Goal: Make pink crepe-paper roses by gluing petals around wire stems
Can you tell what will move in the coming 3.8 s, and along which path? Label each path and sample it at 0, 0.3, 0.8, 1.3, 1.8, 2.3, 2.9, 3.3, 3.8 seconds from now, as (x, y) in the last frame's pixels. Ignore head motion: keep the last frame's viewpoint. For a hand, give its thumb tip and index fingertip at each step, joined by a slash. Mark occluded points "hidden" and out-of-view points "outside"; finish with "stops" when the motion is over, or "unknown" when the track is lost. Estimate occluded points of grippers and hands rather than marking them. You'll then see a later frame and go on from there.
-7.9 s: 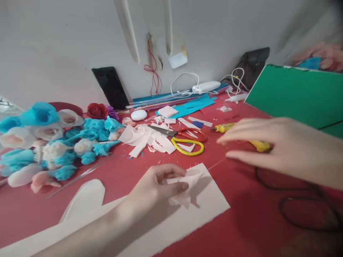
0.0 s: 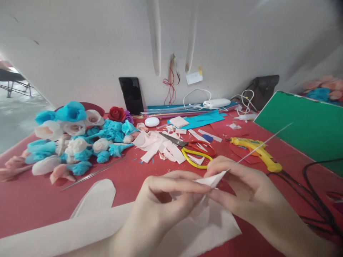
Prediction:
pink crepe-paper rose on wire stem: (205, 191) (205, 189) (209, 227) (206, 226) (208, 226) (204, 221) (198, 202) (197, 198) (191, 213)
left hand: (205, 190)/(215, 189) (194, 178)/(201, 180) (213, 199)/(220, 194) (209, 197)/(210, 198) (209, 194)/(205, 200) (202, 182)/(203, 197) (204, 183)/(200, 186) (205, 186)/(197, 187) (203, 219)/(201, 217)
right hand: (204, 190)/(204, 184) (208, 187)/(207, 176) (204, 208)/(198, 201) (201, 204)/(200, 206) (198, 205)/(194, 209) (196, 206)/(191, 206) (199, 189)/(199, 190) (208, 195)/(196, 168) (205, 240)/(211, 239)

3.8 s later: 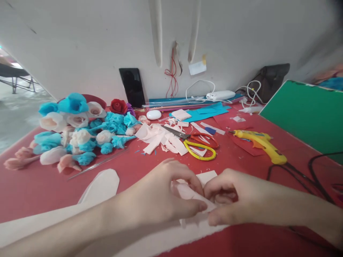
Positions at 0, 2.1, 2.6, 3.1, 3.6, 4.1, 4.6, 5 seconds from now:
pink crepe-paper rose on wire stem: (193, 200) (250, 214) (253, 204) (229, 221) (222, 220) (200, 212) (199, 219) (197, 222)
left hand: (204, 205)/(203, 204) (217, 196)/(228, 205) unknown
right hand: (207, 224)/(212, 224) (221, 186)/(210, 178) (234, 174)/(219, 164) (226, 184)/(210, 179) (230, 186)/(210, 186) (237, 192)/(218, 201) (238, 190)/(211, 197) (224, 193)/(210, 191)

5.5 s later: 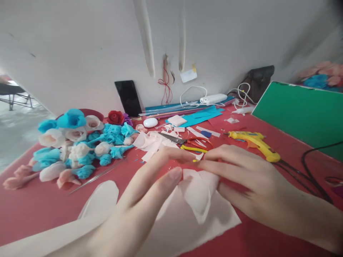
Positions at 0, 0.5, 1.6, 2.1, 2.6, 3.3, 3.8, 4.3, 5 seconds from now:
pink crepe-paper rose on wire stem: (198, 191) (213, 204) (226, 175) (241, 193) (214, 171) (179, 210) (179, 209) (179, 209) (202, 183)
pink crepe-paper petal: (101, 198) (101, 198) (101, 198) (101, 198) (101, 198) (101, 198) (104, 199) (103, 200) (131, 181)
left hand: (182, 168)/(194, 160) (190, 175)/(196, 182) (197, 180)/(201, 173) (205, 194)/(202, 179) (123, 172)/(134, 174) (102, 194)/(106, 197) (96, 198)/(102, 202) (105, 201)/(110, 193) (126, 169)/(124, 162)

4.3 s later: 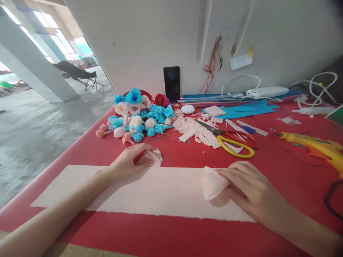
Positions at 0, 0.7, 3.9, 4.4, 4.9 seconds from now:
pink crepe-paper rose on wire stem: (213, 183) (252, 163) (295, 170) (291, 165) (279, 150)
pink crepe-paper petal: (151, 158) (186, 143) (268, 184) (265, 179) (255, 165)
left hand: (152, 159)/(155, 155) (182, 134)/(178, 129) (288, 177)/(323, 174) (275, 164)/(284, 170) (287, 172)/(305, 172)
right hand: (228, 180)/(218, 176) (249, 172)/(233, 167) unknown

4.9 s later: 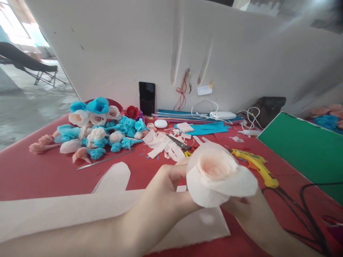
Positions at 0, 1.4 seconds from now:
pink crepe-paper rose on wire stem: (219, 173) (214, 163)
pink crepe-paper petal: (203, 188) (212, 175)
left hand: (223, 194)/(233, 194) (222, 181)/(226, 189)

